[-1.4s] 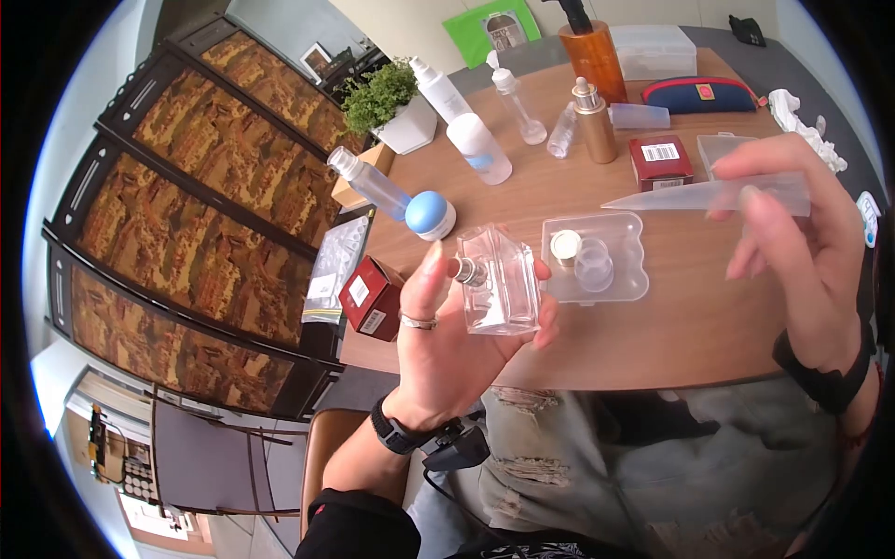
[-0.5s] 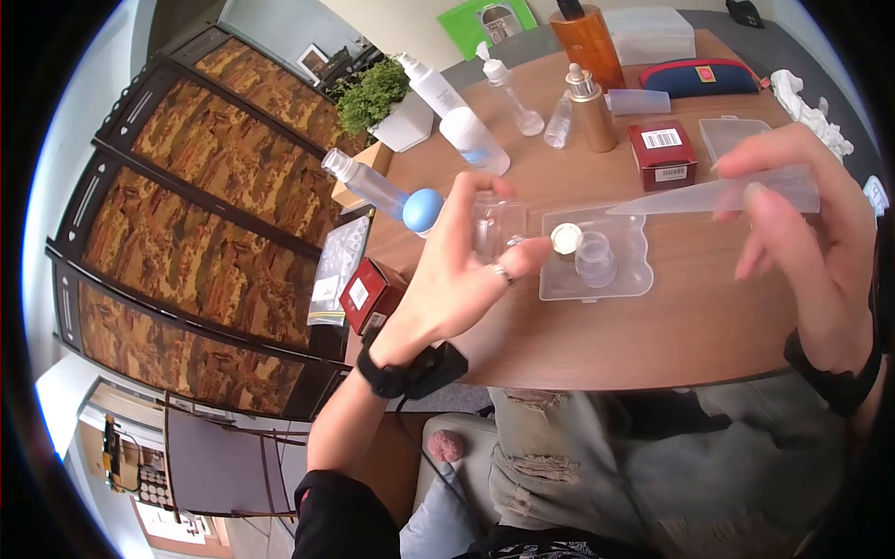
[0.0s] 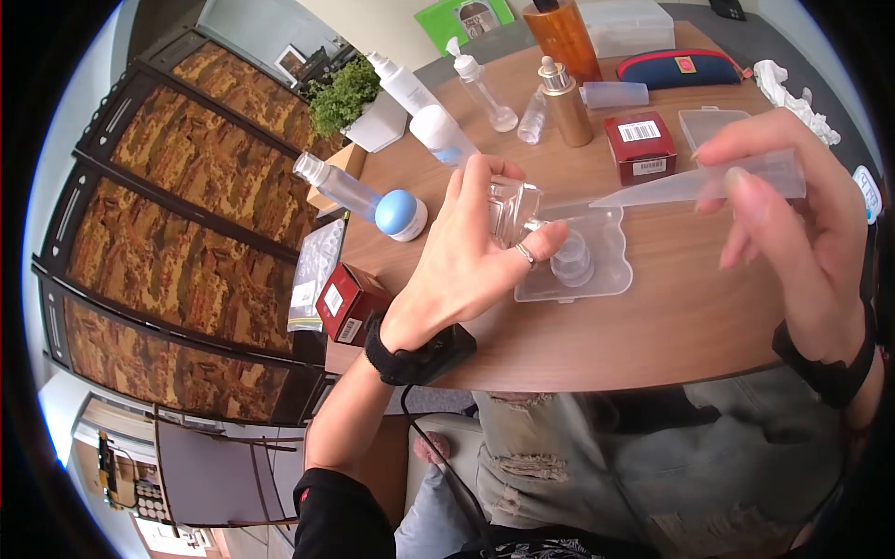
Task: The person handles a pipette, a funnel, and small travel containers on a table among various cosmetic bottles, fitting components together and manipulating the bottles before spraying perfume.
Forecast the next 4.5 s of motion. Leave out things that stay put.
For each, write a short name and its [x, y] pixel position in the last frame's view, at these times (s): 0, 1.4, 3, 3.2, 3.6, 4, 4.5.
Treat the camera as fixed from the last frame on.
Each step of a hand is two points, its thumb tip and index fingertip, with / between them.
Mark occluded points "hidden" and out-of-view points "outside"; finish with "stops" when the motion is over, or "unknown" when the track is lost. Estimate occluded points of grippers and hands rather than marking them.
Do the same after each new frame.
translucent plastic pipette: [706, 183] [751, 191] [828, 218] hidden [859, 254] [838, 277] [843, 272]
square clear glass perfume bottle: [512, 212] [487, 179] [518, 149] stops
round glass perfume bottle with white label: hidden hidden [763, 209] [751, 186] [466, 305] [470, 246] [483, 255]
left hand: [560, 234]/[508, 181] [496, 188]/[503, 152] [779, 249]/[754, 170] [783, 216]/[734, 159] [370, 220]/[496, 229] [439, 177]/[499, 233] [448, 157]/[528, 241]
right hand: [747, 182]/[710, 159] [745, 207]/[727, 187] unknown

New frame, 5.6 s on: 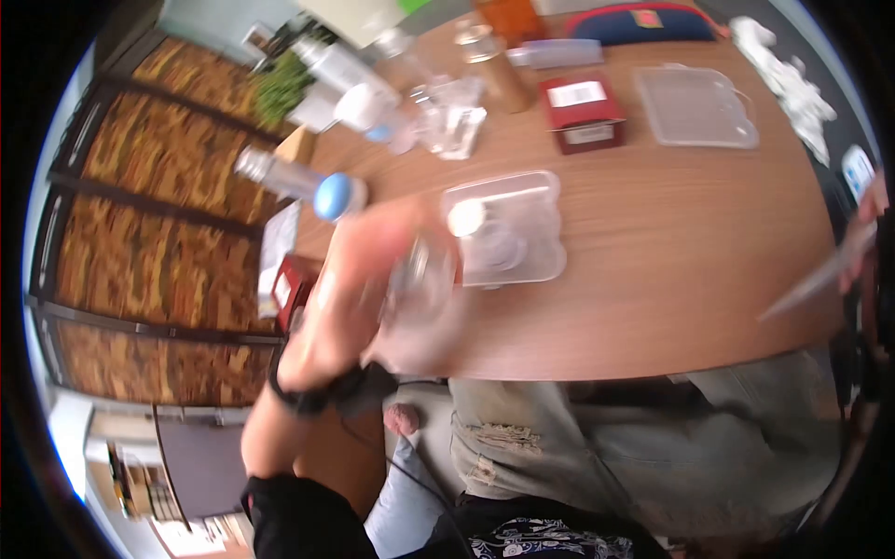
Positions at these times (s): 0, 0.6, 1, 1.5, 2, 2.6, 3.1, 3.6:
translucent plastic pipette: [825, 273] [853, 237] [831, 218] [730, 78] outside [855, 288] [860, 265] [870, 290]
round glass perfume bottle with white label: [417, 284] [737, 472] [712, 455] [653, 463] [655, 462] [648, 460] [660, 454] [660, 474]
left hand: [389, 235]/[449, 271] [740, 486]/[749, 462] [724, 469]/[721, 442] [661, 469]/[668, 449] [664, 470]/[669, 450] [656, 468]/[656, 446] [666, 466]/[664, 443] [664, 486]/[667, 464]

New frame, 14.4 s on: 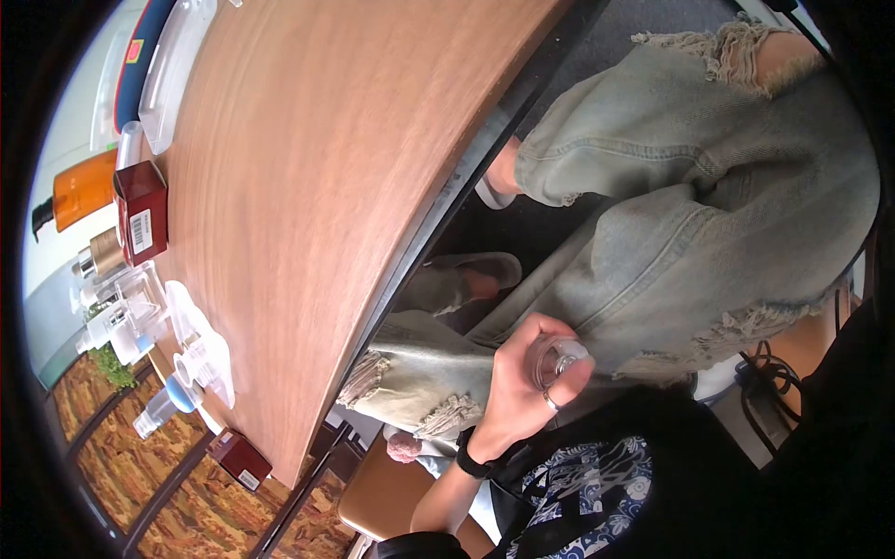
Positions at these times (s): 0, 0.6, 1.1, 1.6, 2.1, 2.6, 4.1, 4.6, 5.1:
round glass perfume bottle with white label: [557, 363] [554, 371] [557, 365] [556, 364] [563, 364] [557, 353] [536, 358] [510, 437] [448, 473]
left hand: [586, 370]/[568, 341] [583, 384]/[571, 352] [590, 382]/[574, 342] [587, 380]/[574, 342] [593, 379]/[581, 342] [584, 358]/[573, 335] [569, 363]/[547, 335] [524, 468]/[526, 415] [468, 473]/[454, 456]
right hand: outside outside/[414, 8] [438, 46]/[435, 60] [442, 97]/[436, 106] [422, 100]/[416, 106] [414, 102]/[406, 105] [436, 96]/[419, 109] [514, 88]/[499, 104] [514, 101]/[505, 121]

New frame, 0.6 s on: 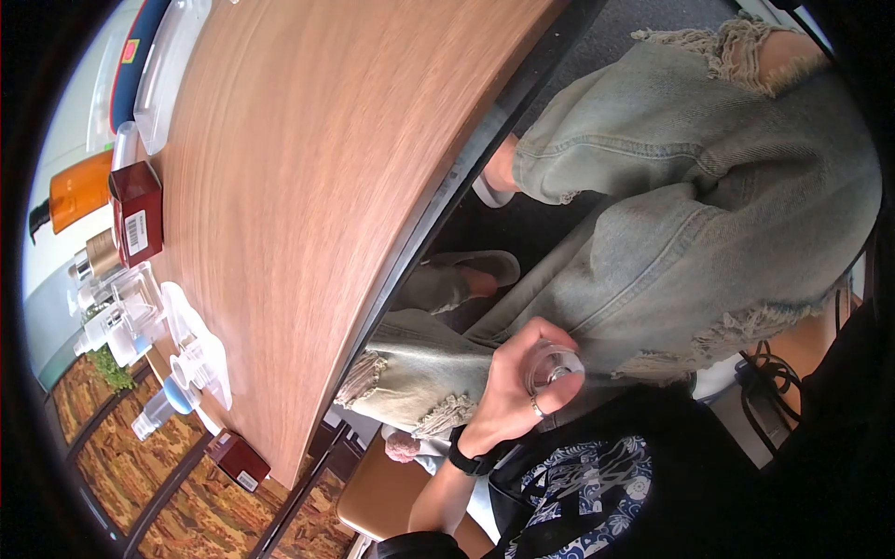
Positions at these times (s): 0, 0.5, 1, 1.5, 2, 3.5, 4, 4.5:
round glass perfume bottle with white label: [552, 370] [555, 365] [554, 363] [562, 363] [556, 352] [535, 358] [508, 437] [447, 472]
left hand: [582, 384]/[569, 351] [589, 382]/[573, 341] [586, 380]/[572, 342] [591, 378]/[579, 341] [583, 357]/[571, 334] [568, 363]/[545, 334] [523, 469]/[524, 415] [466, 473]/[453, 455]
right hand: outside/[410, 5] [434, 43]/[432, 58] [439, 94]/[433, 104] [418, 98]/[413, 104] [410, 99]/[402, 103] [433, 93]/[415, 107] [512, 85]/[496, 101] [512, 98]/[503, 118]

